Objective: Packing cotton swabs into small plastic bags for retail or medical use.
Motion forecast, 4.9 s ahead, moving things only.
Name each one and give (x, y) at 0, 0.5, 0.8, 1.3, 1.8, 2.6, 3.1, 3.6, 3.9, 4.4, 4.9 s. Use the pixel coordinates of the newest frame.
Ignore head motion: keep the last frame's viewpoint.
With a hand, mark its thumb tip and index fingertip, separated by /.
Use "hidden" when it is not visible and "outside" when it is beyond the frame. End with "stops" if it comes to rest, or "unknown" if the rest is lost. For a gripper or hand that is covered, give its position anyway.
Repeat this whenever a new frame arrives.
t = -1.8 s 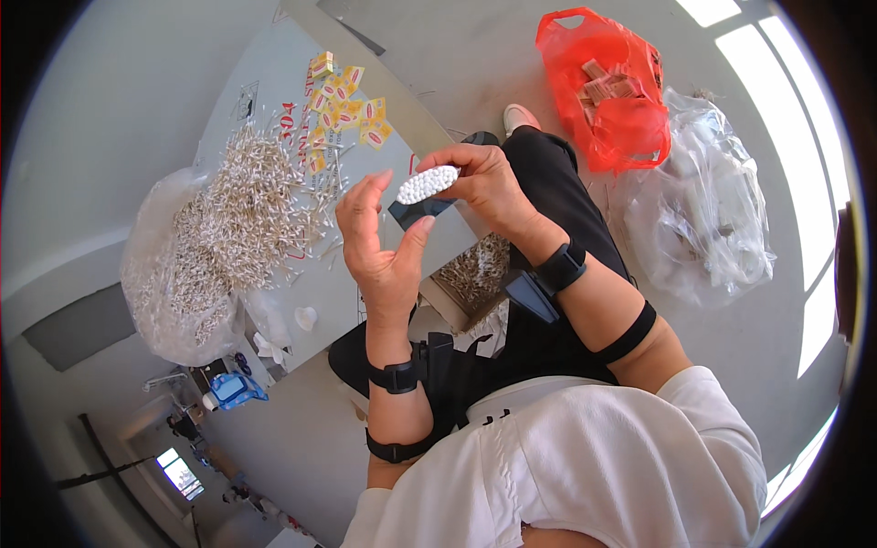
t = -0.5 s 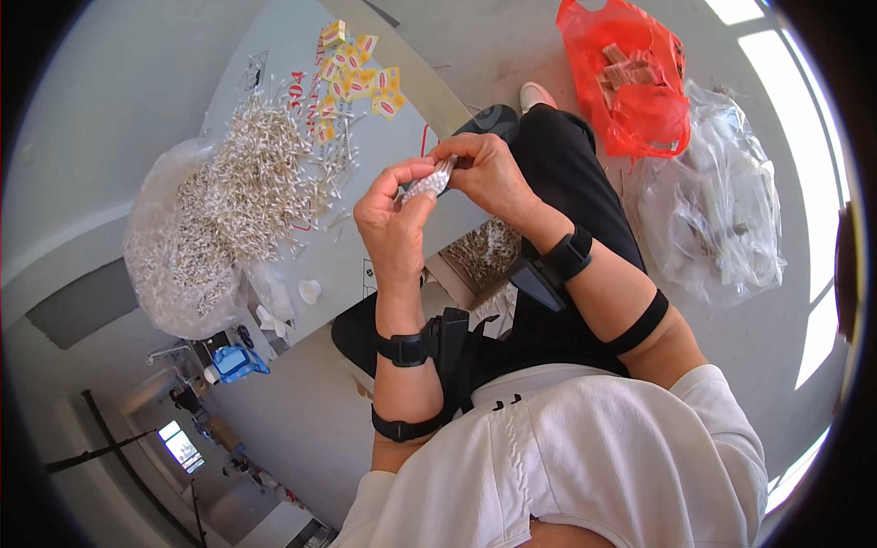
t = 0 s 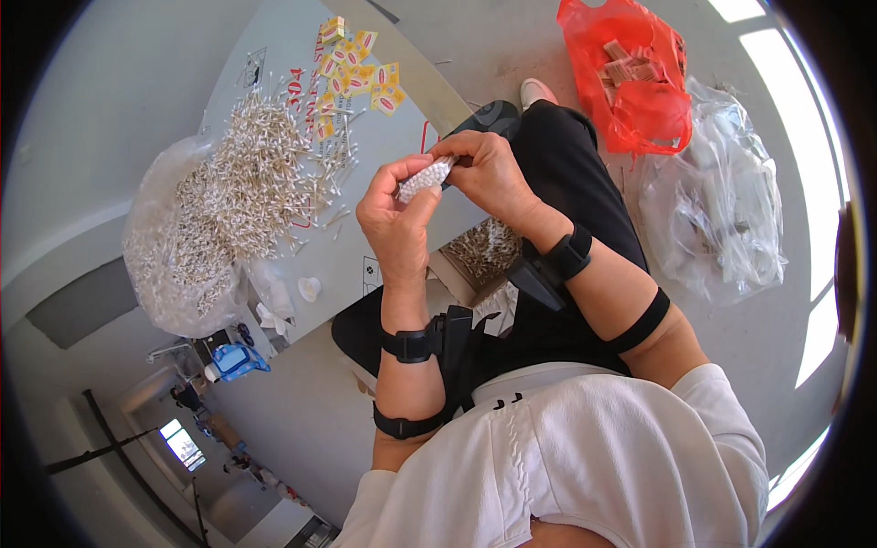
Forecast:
small clear bag filled with cotton swabs: (426, 178) (428, 176) (431, 180) (432, 175) (425, 176) (406, 181) (420, 183) (423, 184) (418, 182) (409, 183) (471, 122)
left hand: (433, 185)/(426, 163) (447, 181)/(430, 157) (452, 182)/(433, 157) (439, 188)/(419, 162) (431, 186)/(413, 162) (406, 180)/(378, 160) (410, 191)/(393, 156) (429, 200)/(417, 170) (426, 194)/(409, 168) (421, 190)/(403, 172) (394, 175)/(394, 177)
right hand: (449, 170)/(435, 157) (439, 175)/(430, 161) (438, 176)/(426, 163) (435, 176)/(423, 163) (433, 181)/(423, 164) (426, 199)/(423, 186) (428, 184)/(420, 156) (436, 154)/(423, 165) (436, 147)/(431, 169) (427, 160)/(425, 167) (500, 103)/(509, 102)

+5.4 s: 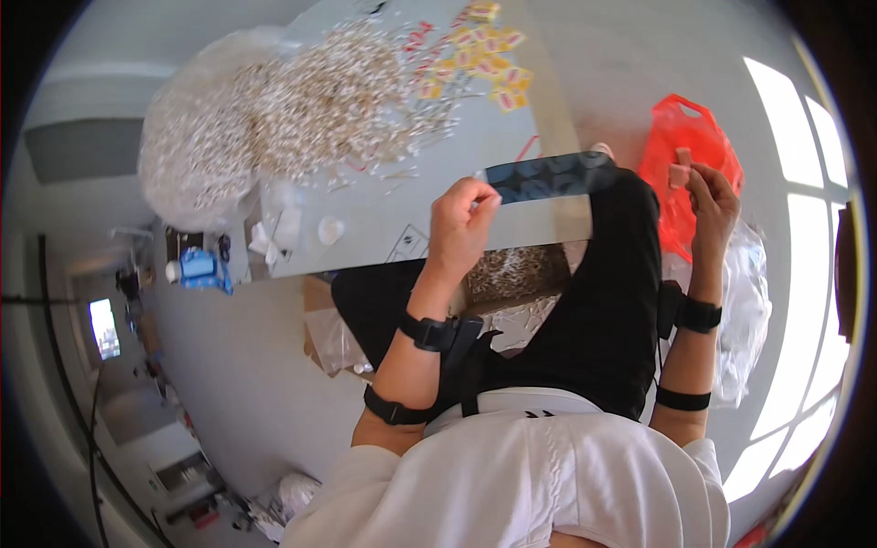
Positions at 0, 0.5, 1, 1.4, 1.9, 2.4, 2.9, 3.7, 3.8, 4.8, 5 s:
empty small clear zip bag: hidden hidden hidden (273, 231) (444, 245) (513, 252) (554, 233) (575, 230) (576, 230) (632, 154) (633, 158)
left hand: (484, 198)/(481, 197) (332, 230)/(330, 229) (319, 234)/(314, 235) (297, 239)/(295, 236) (450, 276)/(447, 265) (491, 244)/(491, 242) (531, 236)/(524, 245) (566, 232)/(555, 236) (564, 229)/(556, 234) (606, 144)/(608, 137) (599, 146)/(604, 139)
right hand: (693, 172)/(689, 166) (524, 217)/(520, 216) (496, 242)/(495, 239) (494, 247)/(494, 246) (480, 215)/(458, 235) (538, 231)/(519, 224) (570, 222)/(564, 216) (568, 226)/(567, 237) (570, 226)/(567, 237) (619, 171)/(611, 176) (613, 172)/(608, 176)

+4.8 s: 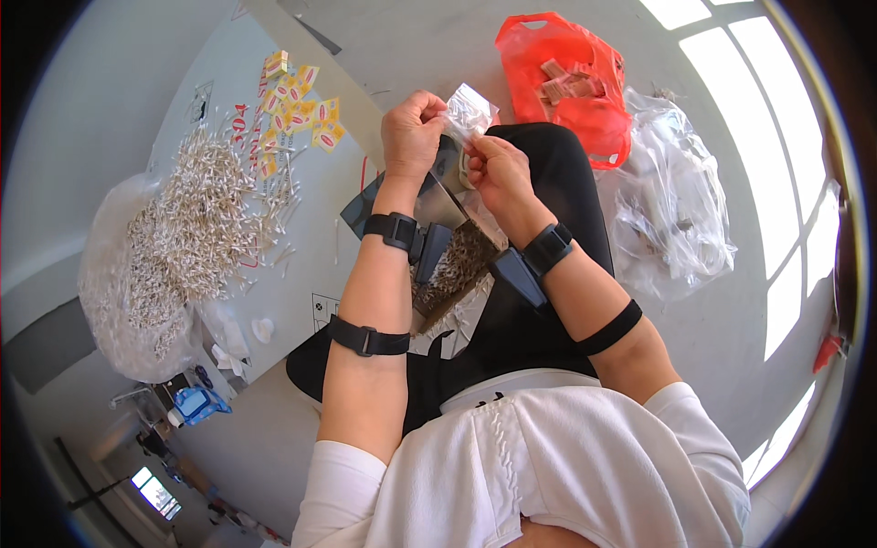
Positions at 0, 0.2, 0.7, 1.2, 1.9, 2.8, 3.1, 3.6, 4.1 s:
empty small clear zip bag: (467, 114) (475, 115) (456, 133) (443, 144) (436, 151) (431, 158) stops
left hand: (446, 116)/(443, 108) (444, 119)/(445, 110) (420, 139)/(423, 130) (411, 142)/(409, 142) (408, 147)/(398, 148) (292, 259)/(281, 251) (321, 235)/(310, 230) (360, 287)/(351, 284) (320, 222)/(301, 213)
right hand: (474, 132)/(469, 141) (472, 135)/(468, 142) (450, 157)/(451, 163) (431, 176)/(439, 184) (432, 188)/(450, 190) (359, 218)/(349, 214) (364, 229)/(361, 226) (362, 227)/(359, 220) (363, 231)/(349, 212)

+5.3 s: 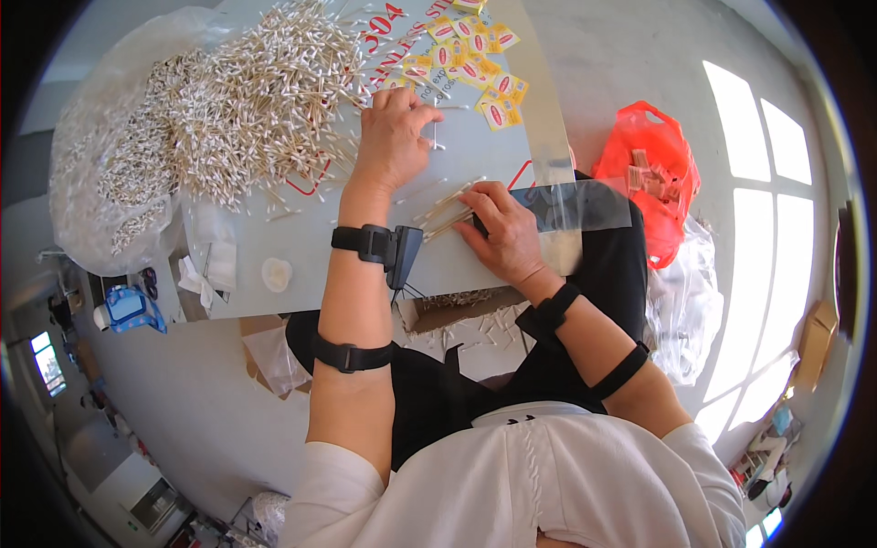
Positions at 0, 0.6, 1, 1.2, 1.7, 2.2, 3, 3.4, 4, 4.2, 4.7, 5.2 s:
bunch of wooden cotton swabs: (445, 212) (446, 209) (446, 208) (444, 209) (440, 211) (444, 208) (442, 206) (442, 204) (455, 183) (460, 190) (459, 199) (462, 204)
left hand: (423, 135)/(433, 117) (430, 173)/(414, 169) (392, 169)/(384, 168) (386, 166)/(382, 166) (382, 182)/(376, 182) (405, 272)/(395, 274) (348, 224)/(341, 217) (401, 171)/(399, 168) (467, 216)/(434, 173) (468, 227)/(437, 182) (469, 234)/(440, 190) (467, 238)/(442, 191)
right hand: (464, 226)/(468, 200) (466, 224)/(467, 199) (465, 222)/(470, 198) (465, 220)/(470, 200) (463, 221)/(465, 201) (467, 219)/(469, 199) (467, 217)/(468, 203) (468, 220)/(470, 213) (485, 156)/(472, 135) (490, 165)/(489, 157) (486, 154)/(489, 152) (460, 147)/(455, 143)

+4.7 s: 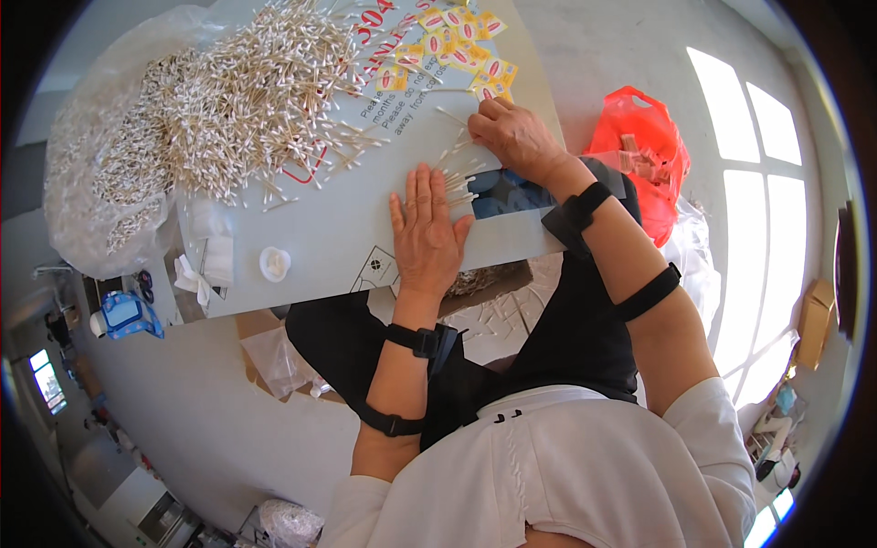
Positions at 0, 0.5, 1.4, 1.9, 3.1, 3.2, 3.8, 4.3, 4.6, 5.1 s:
bunch of wooden cotton swabs: (455, 182) (458, 187) (470, 170) (457, 164) (453, 172) (453, 172) (470, 148) (467, 167) stops
left hand: (466, 216)/(436, 172) (465, 220)/(438, 174) (487, 203)/(455, 154) (448, 171)/(407, 140) (400, 137)/(393, 115) (407, 142)/(401, 119) (490, 166)/(455, 112) (430, 149)/(398, 124) (428, 147)/(418, 118) unknown
right hand: (480, 137)/(483, 135) (454, 131)/(450, 128) (475, 138)/(464, 133) (493, 136)/(487, 117) (443, 125)/(448, 122) (442, 143)/(445, 138) (515, 148)/(511, 141) (518, 128)/(502, 111) (510, 130)/(495, 113) (529, 134)/(512, 116)

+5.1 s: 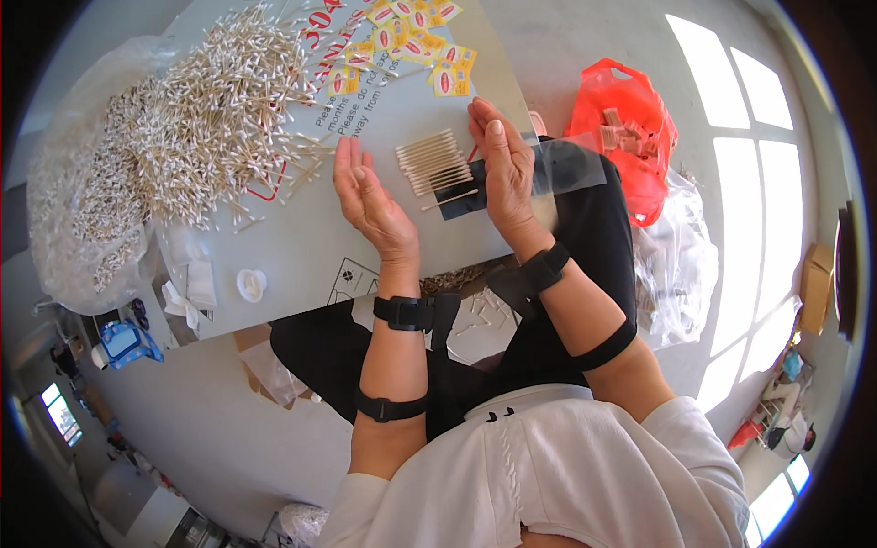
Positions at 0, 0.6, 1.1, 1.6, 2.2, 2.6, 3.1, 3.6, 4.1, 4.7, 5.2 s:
empty small clear zip bag: (569, 163) (569, 163) (569, 163) (569, 163) (569, 163) (569, 163) (569, 163) (569, 163) (569, 163) (562, 166) (551, 161)
bunch of wooden cotton swabs: (434, 166) (440, 165) (448, 162) (443, 164) (452, 161) (439, 162) (451, 164) stops
right hand: (492, 123)/(474, 105) (481, 120)/(472, 103) (459, 143)/(463, 140) (469, 128)/(472, 120) (462, 141)/(464, 136) (527, 179)/(525, 173) (491, 223)/(493, 215) (503, 116)/(479, 103) (473, 133)/(465, 110) (502, 173)/(498, 161) (487, 184)/(483, 175)

